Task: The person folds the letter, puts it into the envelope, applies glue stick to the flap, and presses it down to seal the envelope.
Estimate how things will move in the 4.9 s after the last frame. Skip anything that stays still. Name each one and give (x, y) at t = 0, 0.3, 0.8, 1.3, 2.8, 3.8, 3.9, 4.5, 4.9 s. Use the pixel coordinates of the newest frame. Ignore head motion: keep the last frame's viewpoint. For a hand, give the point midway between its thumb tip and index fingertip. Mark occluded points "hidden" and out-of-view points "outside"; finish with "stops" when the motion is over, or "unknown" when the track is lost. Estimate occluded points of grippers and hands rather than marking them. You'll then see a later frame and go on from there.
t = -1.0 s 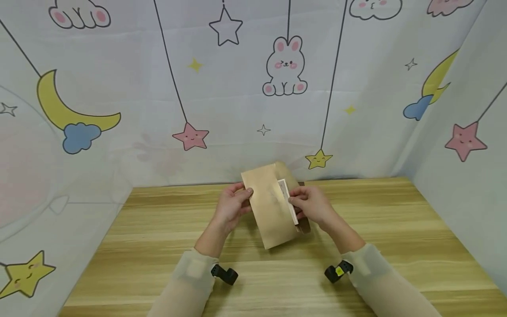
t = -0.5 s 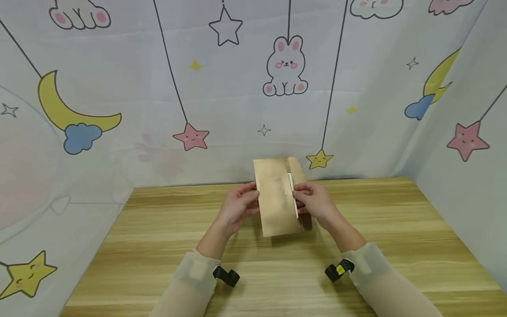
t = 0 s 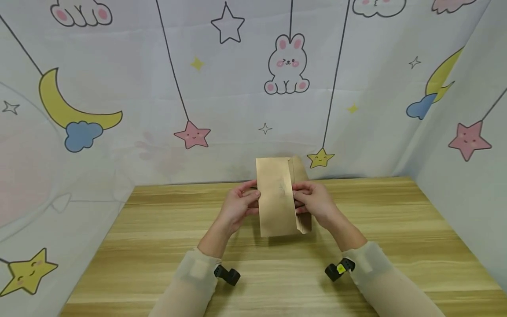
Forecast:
brown paper envelope: (280, 196) (278, 197) (266, 184) (265, 183) (275, 229) (276, 234) stops
left hand: (255, 186) (255, 188) (245, 187) (251, 190) (236, 226) (237, 233) (237, 233) (237, 205) (245, 194)
right hand: (286, 190) (286, 187) (300, 182) (291, 195) (304, 221) (305, 229) (304, 229) (314, 217) (322, 212)

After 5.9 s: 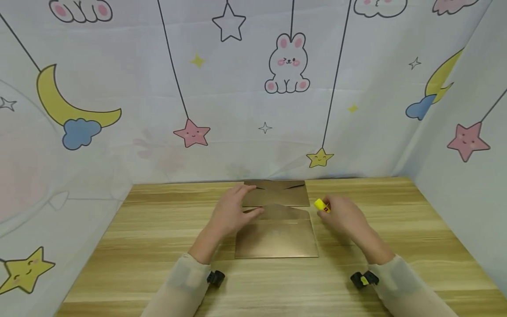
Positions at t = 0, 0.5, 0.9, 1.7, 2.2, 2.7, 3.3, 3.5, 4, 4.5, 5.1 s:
yellow glue stick: (326, 209) (295, 203) (272, 205) stops
yellow glue stick cap: (319, 204) (295, 187) (284, 193) (280, 199) (278, 202) (280, 200) stops
left hand: (256, 198) (266, 200) (271, 203) (265, 201) stops
right hand: (315, 208) (288, 194) (273, 198) (278, 193) (275, 200) stops

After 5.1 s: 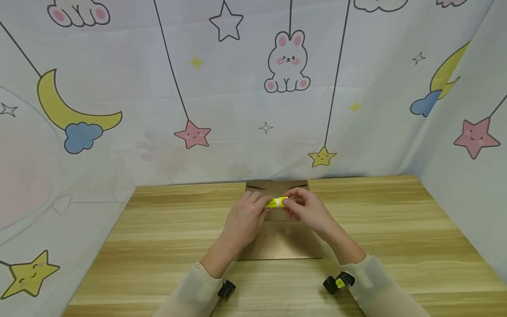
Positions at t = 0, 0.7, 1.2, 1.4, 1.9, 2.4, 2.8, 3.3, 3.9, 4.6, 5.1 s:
yellow glue stick: (272, 203) (268, 200) (263, 199) (262, 198) (261, 201) (261, 200) (258, 195) stops
yellow glue stick cap: (284, 202) (287, 197) (312, 193) (330, 194) (350, 198) stops
left hand: (266, 203) (262, 200) (261, 199) (261, 198) (258, 197) (257, 196) (255, 192) stops
right hand: (278, 199) (282, 196) (304, 190) (321, 193) (341, 197) (342, 194) (303, 191) (265, 200) stops

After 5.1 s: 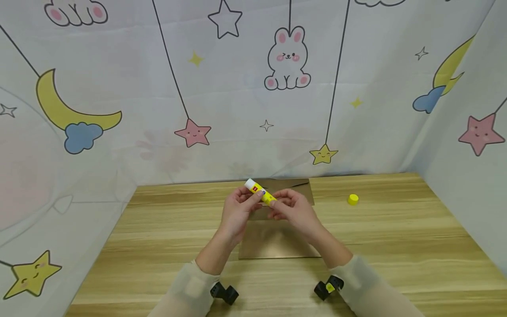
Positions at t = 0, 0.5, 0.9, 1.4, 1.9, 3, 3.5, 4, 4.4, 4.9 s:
yellow glue stick: (261, 192) (261, 192) (261, 192) (261, 192) (261, 192) (264, 192) (275, 186) (295, 187) (302, 196) (301, 205)
left hand: (256, 189) (256, 190) (256, 190) (257, 190) (256, 190) (260, 191) (257, 187) (258, 195) (255, 220) (258, 230)
right hand: (266, 201) (266, 203) (266, 200) (266, 201) (266, 201) (269, 194) (280, 186) (297, 186) (301, 191) (297, 199)

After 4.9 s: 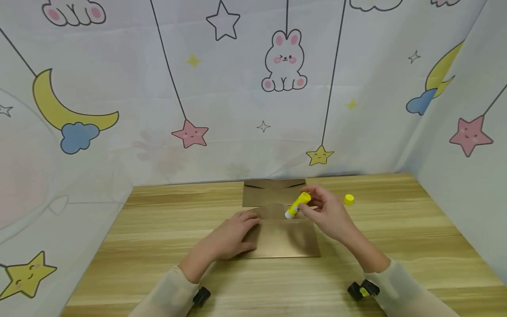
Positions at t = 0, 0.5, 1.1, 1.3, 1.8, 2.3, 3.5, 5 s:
yellow glue stick: (298, 205) (288, 218) (282, 222) (275, 223) (268, 224) (289, 220) (269, 223) (292, 193)
right hand: (294, 199) (281, 213) (274, 219) (268, 221) (261, 220) (281, 217) (260, 221) (294, 188)

